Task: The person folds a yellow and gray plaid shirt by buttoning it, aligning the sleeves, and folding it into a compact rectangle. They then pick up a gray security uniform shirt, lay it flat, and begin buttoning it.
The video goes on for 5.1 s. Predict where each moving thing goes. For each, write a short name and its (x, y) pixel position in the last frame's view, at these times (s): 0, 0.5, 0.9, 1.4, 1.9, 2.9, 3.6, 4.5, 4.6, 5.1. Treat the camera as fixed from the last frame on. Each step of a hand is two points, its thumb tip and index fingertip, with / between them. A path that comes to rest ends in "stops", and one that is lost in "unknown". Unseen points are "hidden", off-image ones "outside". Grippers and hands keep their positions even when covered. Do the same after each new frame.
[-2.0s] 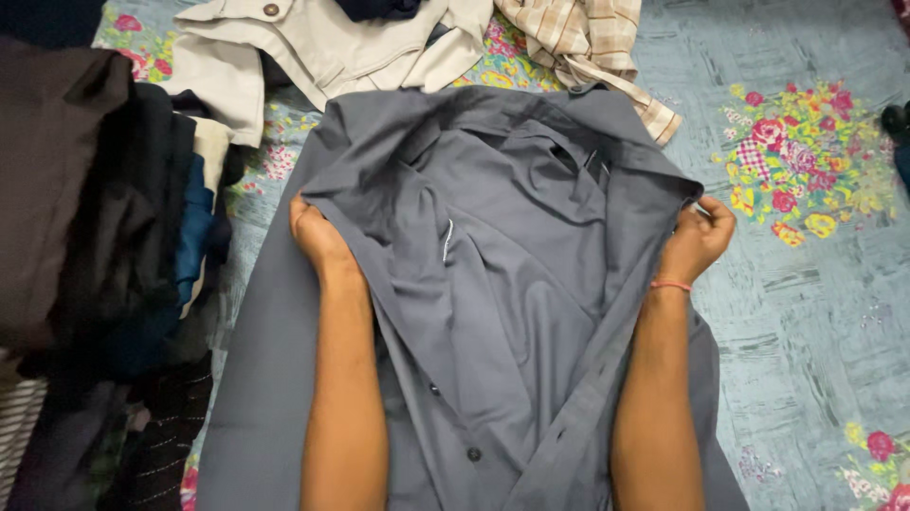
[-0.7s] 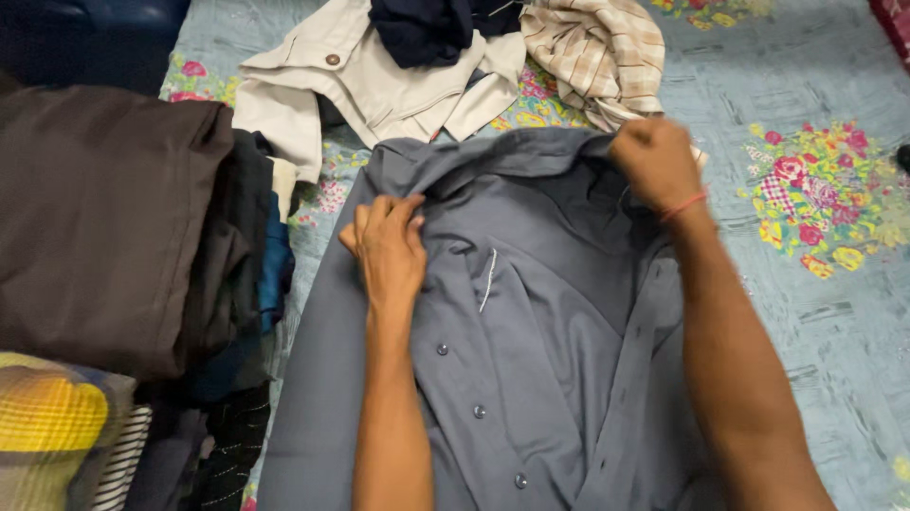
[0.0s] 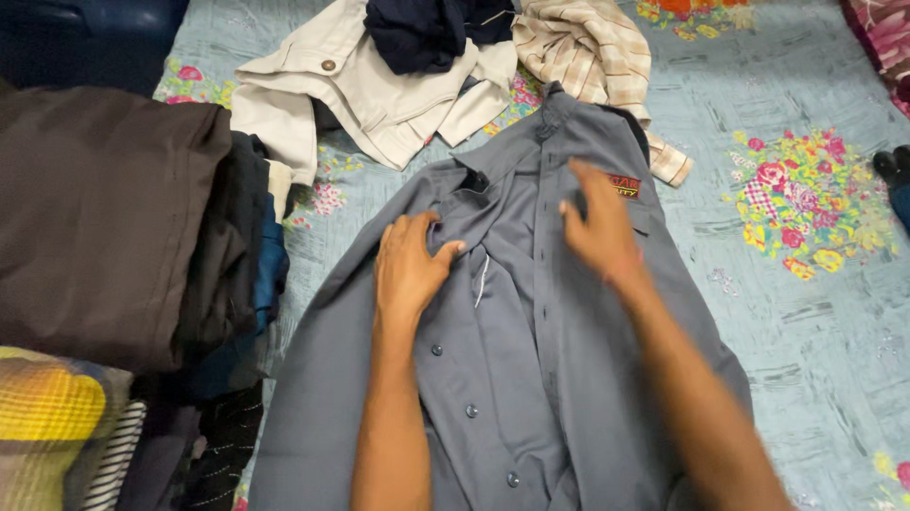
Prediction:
gray security uniform shirt: (512, 324) (532, 348) (534, 342) (530, 344) (526, 336) (555, 336) (540, 341) (553, 352) (553, 358) (556, 351)
left hand: (459, 240)/(434, 216) (550, 267)/(551, 243) (499, 169)/(469, 149) (491, 183)/(461, 145) (530, 101)/(508, 70) outside/(543, 456) outside/(522, 488) outside outside (514, 507)/(500, 499)
right hand: (564, 208)/(573, 165) (541, 295)/(557, 256) (541, 291)/(557, 259) (542, 292)/(556, 260) (554, 280)/(561, 271) (585, 371)/(586, 346) (674, 459)/(682, 449) outside outside outside

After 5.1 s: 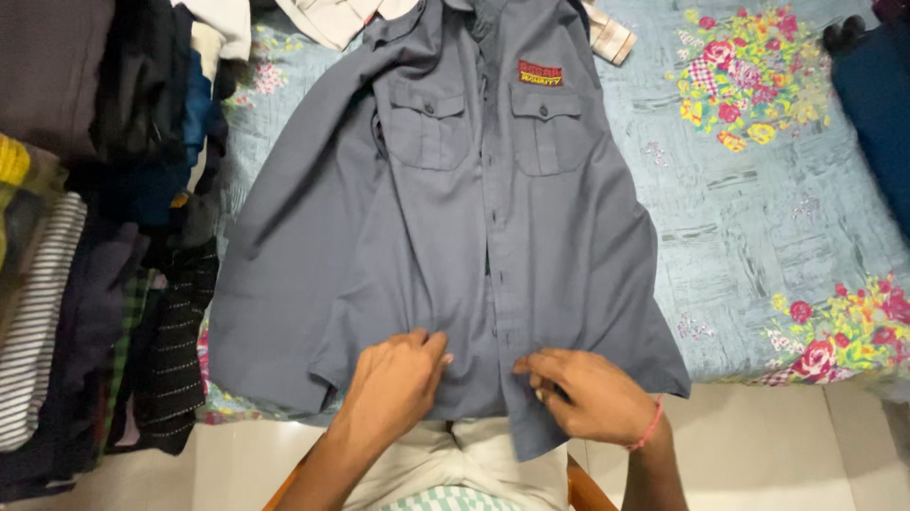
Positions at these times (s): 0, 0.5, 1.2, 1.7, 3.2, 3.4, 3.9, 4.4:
gray security uniform shirt: (491, 219) (502, 212) (511, 225) (503, 236) (503, 214) stops
left hand: (447, 353)/(436, 349) (502, 83)/(497, 63) (478, 91)/(483, 54) (497, 75)/(492, 57) (503, 76)/(502, 81) (503, 73)/(501, 79) (501, 69)/(501, 70) (504, 70)/(500, 71)
right hand: (545, 390)/(526, 374) (523, 85)/(518, 75) (496, 84)/(514, 77) (520, 88)/(523, 97) (521, 74)/(527, 72) (514, 80)/(524, 77) stops

